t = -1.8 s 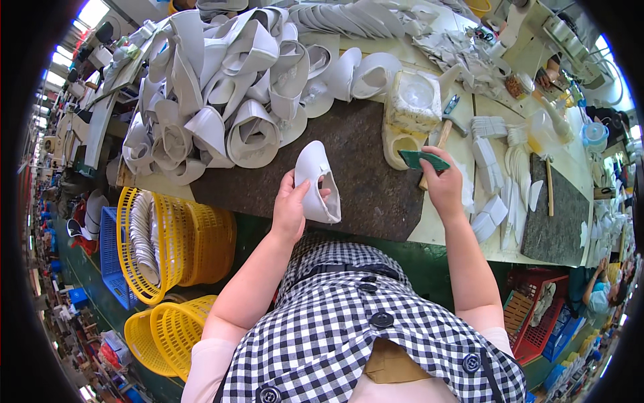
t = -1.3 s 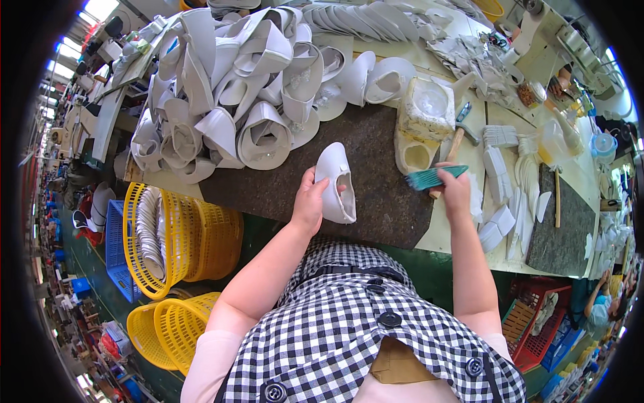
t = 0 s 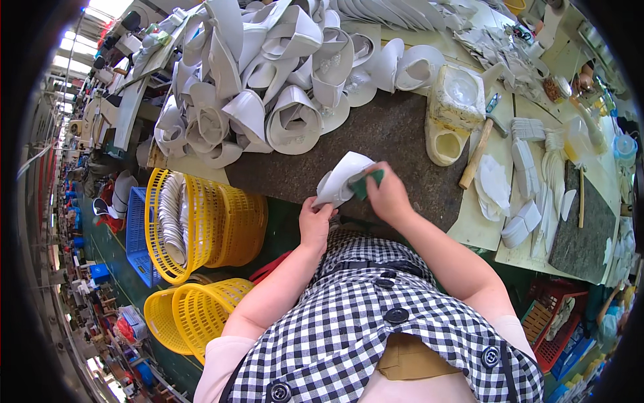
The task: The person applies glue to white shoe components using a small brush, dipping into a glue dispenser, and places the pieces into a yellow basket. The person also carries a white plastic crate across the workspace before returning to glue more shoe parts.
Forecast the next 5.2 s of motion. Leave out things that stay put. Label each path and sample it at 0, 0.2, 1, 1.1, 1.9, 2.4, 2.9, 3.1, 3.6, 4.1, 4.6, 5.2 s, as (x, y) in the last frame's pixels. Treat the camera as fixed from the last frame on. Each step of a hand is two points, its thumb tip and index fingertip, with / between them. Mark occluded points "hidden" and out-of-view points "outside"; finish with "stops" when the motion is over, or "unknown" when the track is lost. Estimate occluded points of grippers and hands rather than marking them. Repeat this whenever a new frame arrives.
green glue brush: (366, 182) (371, 183) (475, 150) (463, 146) (354, 169) (377, 196) (432, 180) (481, 172) (458, 146) (397, 151) (401, 214) (401, 184)
white shoe upper: (342, 179) (346, 178) (360, 175) (359, 174) (354, 177) (358, 179) (332, 183) (342, 176) (370, 155) (372, 191) (368, 180) (381, 182)
left hand: (331, 203)/(327, 196) (333, 202)/(328, 198) (347, 177)/(350, 193) (352, 170)/(356, 191) (334, 192)/(343, 190) (333, 193)/(343, 192) (312, 188)/(319, 191) (310, 153)/(334, 163) (340, 162)/(356, 156) (351, 196)/(366, 184) (330, 169)/(364, 163) (361, 183)/(386, 174)
right hand: (370, 179)/(370, 172) (371, 179)/(371, 173) (476, 148)/(477, 142) (466, 145)/(468, 139) (357, 170)/(350, 162) (377, 197)/(369, 187) (435, 184)/(437, 174) (483, 170)/(486, 163) (464, 142)/(467, 136) (400, 142)/(400, 138) (410, 224)/(396, 215) (403, 187)/(398, 172)

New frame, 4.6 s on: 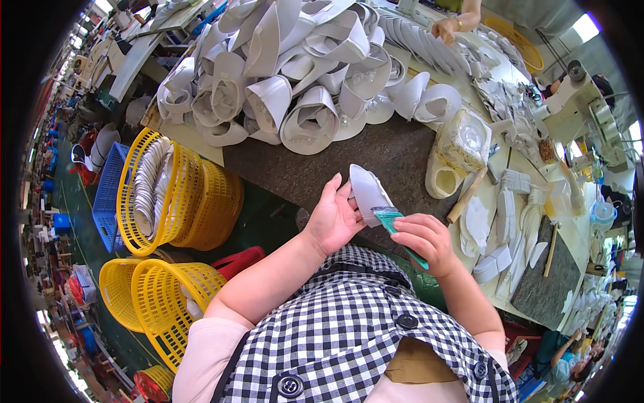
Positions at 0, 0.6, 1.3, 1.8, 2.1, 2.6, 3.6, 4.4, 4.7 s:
green glue brush: (399, 234) (406, 206) (385, 226) (457, 198) (459, 184) (348, 168) (402, 222) (394, 229) (395, 212)
white shoe upper: (370, 195) (384, 200) (368, 191) (343, 205) (341, 202) (348, 206) (353, 201) (356, 197) (332, 202)
left hand: (338, 176)/(369, 179) (367, 197)/(388, 194) (348, 187)/(374, 181) (316, 206)/(332, 210) (316, 203)/(328, 204) (323, 204)/(340, 198) (322, 201)/(335, 202) (326, 201)/(343, 187) (303, 210)/(323, 195)
right hand: (404, 244)/(397, 234) (405, 209)/(407, 196) (389, 236)/(387, 219) (455, 197)/(459, 191) (467, 181)/(469, 176) (346, 165)/(351, 160) (414, 217)/(410, 217) (384, 226)/(393, 220) (392, 211)/(397, 205)

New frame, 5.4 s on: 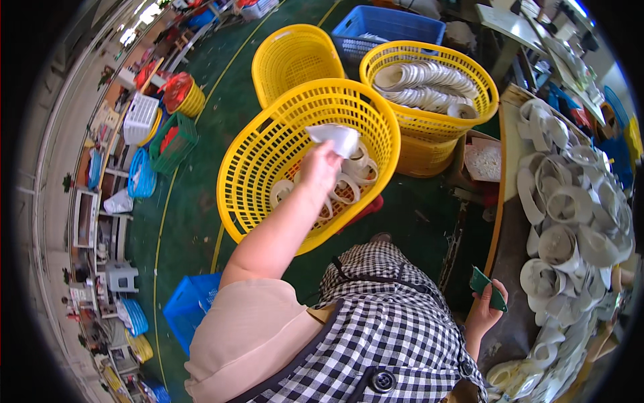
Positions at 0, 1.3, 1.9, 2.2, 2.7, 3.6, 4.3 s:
green glue brush: (487, 288) (458, 247) (473, 316) (450, 363) (474, 371) (473, 321) (488, 391)
white shoe upper: (544, 277) (544, 277) (544, 277) (544, 277) (508, 305) (499, 302) (516, 308)
left hand: (328, 142)/(328, 139) (289, 189)/(286, 194) (448, 147)/(446, 156) (523, 285)/(530, 280) (515, 284)/(514, 293) (502, 282)/(488, 290) (520, 304)/(521, 300)
right hand: (489, 287)/(493, 281) (453, 248)/(457, 240) (473, 313)/(479, 312) (452, 361)/(457, 361) (474, 364)/(480, 362) (470, 329)/(485, 315) (493, 392)/(497, 391)

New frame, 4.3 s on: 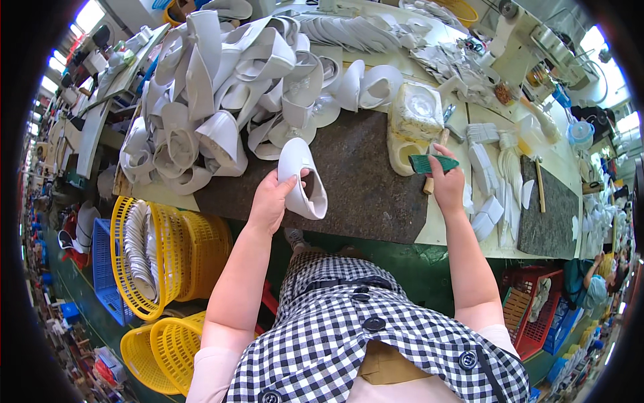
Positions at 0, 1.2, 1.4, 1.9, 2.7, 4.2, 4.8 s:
green glue brush: (433, 163) (348, 180) (344, 164) (337, 203) (428, 164) (335, 206) (437, 163)
white shoe upper: (302, 178) (325, 166) (320, 166) (319, 199) (322, 193) (323, 190) (321, 183)
left hand: (296, 174)/(298, 165) (318, 176)/(322, 159) (315, 175)/(313, 161) (307, 224)/(302, 215) (307, 205)/(292, 197) (303, 210)/(313, 210) (303, 170)/(317, 180)
right hand: (433, 157)/(434, 147) (350, 182)/(350, 175) (349, 165)/(348, 157) (339, 194)/(339, 190) (427, 161)/(429, 155) (336, 205)/(329, 199) (435, 164)/(434, 155)

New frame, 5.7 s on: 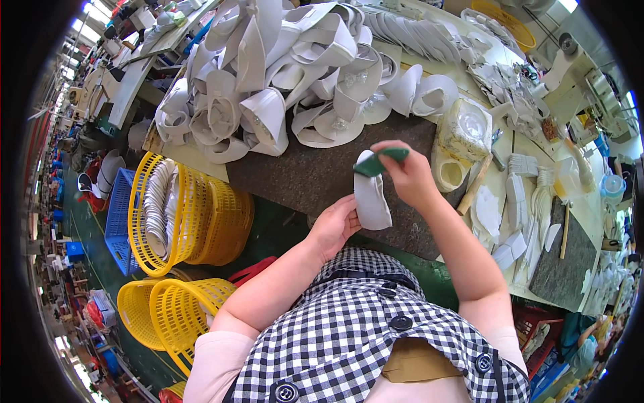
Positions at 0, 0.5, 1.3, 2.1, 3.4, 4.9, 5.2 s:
green glue brush: (380, 161) (409, 194) (354, 182) (340, 182) (261, 223) (304, 243) (396, 233)
white shoe upper: (370, 191) (349, 184) (325, 211) (332, 216) (218, 359) hidden hidden
left hand: (353, 200)/(367, 195) (323, 188)/(339, 179) (302, 219)/(316, 219) (308, 223)/(320, 221) (220, 360)/(221, 369) (163, 282)/(171, 291) (275, 192)/(283, 221)
right hand: (383, 165)/(377, 152) (410, 199)/(410, 186) (358, 180)/(356, 171) (342, 188)/(334, 182) (258, 220)/(255, 212) (304, 244)/(301, 233) (400, 230)/(403, 213)

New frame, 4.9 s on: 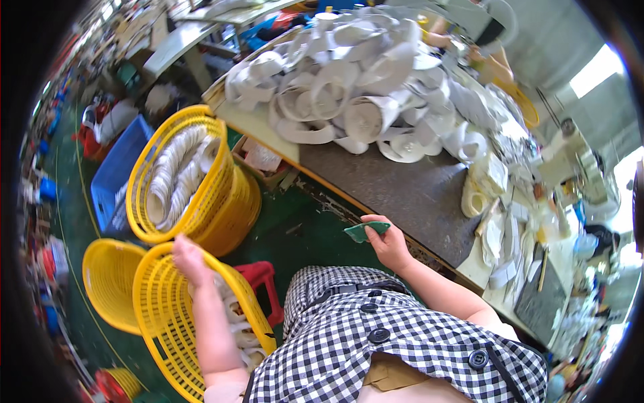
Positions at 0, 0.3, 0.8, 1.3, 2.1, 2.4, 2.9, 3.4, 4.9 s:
green glue brush: (366, 231) (434, 239) (450, 225) (396, 145) (426, 216) (440, 232) (440, 252) (437, 258) (482, 214)
white shoe upper: (369, 118) (369, 118) (364, 115) (372, 121) (410, 193) (415, 200) (434, 209) (434, 218) (431, 194)
left hand: (181, 239)/(188, 253) (364, 176)/(358, 205) (360, 131)/(348, 117) (340, 116)/(339, 103) (391, 205)/(379, 184) (386, 195)/(382, 195) (407, 202)/(412, 210) (415, 204)/(411, 203) (418, 181)/(416, 184)
right hand: (367, 231)/(365, 221) (438, 236)/(441, 224) (450, 208)/(446, 206) (384, 128)/(383, 132) (419, 201)/(417, 200) (437, 211)/(431, 218) (433, 255)/(437, 247) (433, 257)/(434, 247) (488, 210)/(486, 208)

